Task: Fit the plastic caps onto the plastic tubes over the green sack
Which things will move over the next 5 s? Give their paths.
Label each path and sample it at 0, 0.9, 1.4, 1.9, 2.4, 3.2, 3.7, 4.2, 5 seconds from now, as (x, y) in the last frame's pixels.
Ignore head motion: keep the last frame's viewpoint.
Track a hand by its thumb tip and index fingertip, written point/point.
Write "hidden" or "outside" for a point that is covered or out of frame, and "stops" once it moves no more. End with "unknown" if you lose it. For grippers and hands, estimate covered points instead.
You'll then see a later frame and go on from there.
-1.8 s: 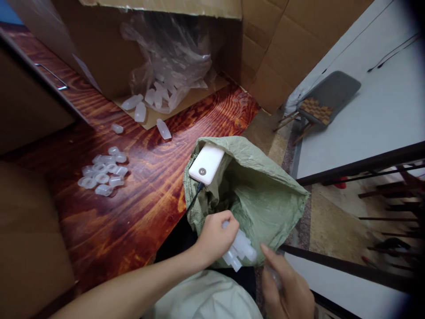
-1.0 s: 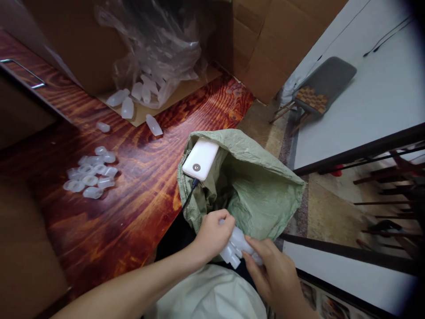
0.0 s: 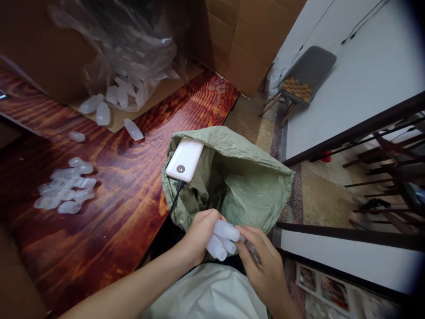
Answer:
handful of clear plastic caps: (251, 250) (248, 245) (248, 247) (250, 250) (242, 245) (251, 261) (249, 267) (248, 258) (253, 259)
right hand: (241, 240)/(236, 231) (244, 242)/(245, 255) (246, 243)/(247, 256) (239, 249)/(235, 240) (237, 239)/(234, 240) (231, 250)/(239, 238) (235, 254)/(232, 243) (233, 251)/(235, 247) (239, 251)/(239, 253)

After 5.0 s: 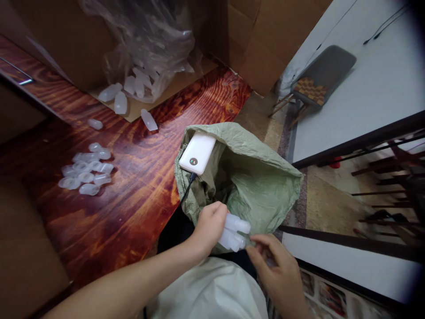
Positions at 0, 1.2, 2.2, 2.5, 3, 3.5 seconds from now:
handful of clear plastic caps: (262, 253) (259, 259) (245, 258) hidden hidden hidden
right hand: (248, 244)/(248, 246) (252, 261)/(251, 251) (240, 258)/(245, 273) (240, 268)/(246, 274) (241, 262)/(240, 258) (234, 261)/(239, 247)

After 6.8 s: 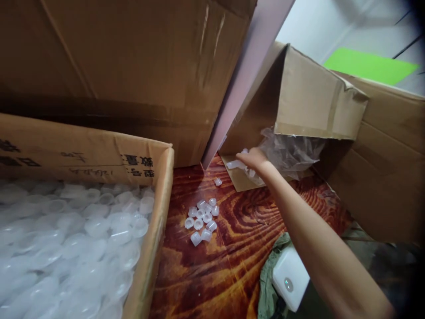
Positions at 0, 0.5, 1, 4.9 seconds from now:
bunch of translucent plastic tubes: (240, 163) (230, 164) outside outside
right hand: (235, 160)/(240, 162) (225, 169)/(230, 165) (336, 301)/(334, 272) outside

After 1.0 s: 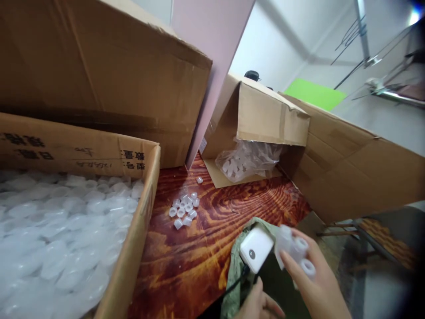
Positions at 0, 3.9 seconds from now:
bunch of translucent plastic tubes: (293, 250) outside
left hand: (258, 274)/(283, 316) (277, 313)/outside
right hand: (272, 249)/(276, 234) outside/(278, 313)

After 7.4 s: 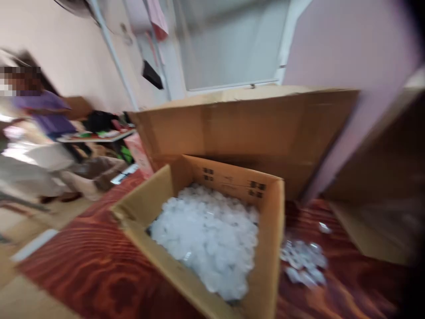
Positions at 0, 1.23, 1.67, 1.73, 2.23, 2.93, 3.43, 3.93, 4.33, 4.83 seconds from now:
handful of clear plastic caps: hidden (295, 228) (301, 231) (306, 233) hidden hidden hidden hidden hidden hidden

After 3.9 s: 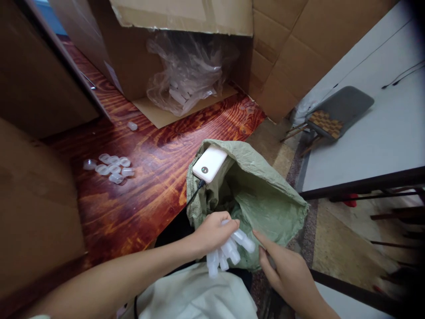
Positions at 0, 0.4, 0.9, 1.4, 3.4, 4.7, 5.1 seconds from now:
bunch of translucent plastic tubes: (227, 246) (226, 247) (225, 236) (224, 235) hidden (227, 229) (224, 222)
handful of clear plastic caps: (267, 255) (258, 250) (250, 271) (256, 271) hidden hidden hidden
left hand: (239, 219)/(230, 230) (237, 220)/(233, 229) (231, 207)/(225, 219) (229, 205)/(224, 218) unknown
right hand: (263, 252)/(251, 235) (252, 249)/(248, 234) (244, 242)/(239, 241) (248, 256)/(244, 243) unknown

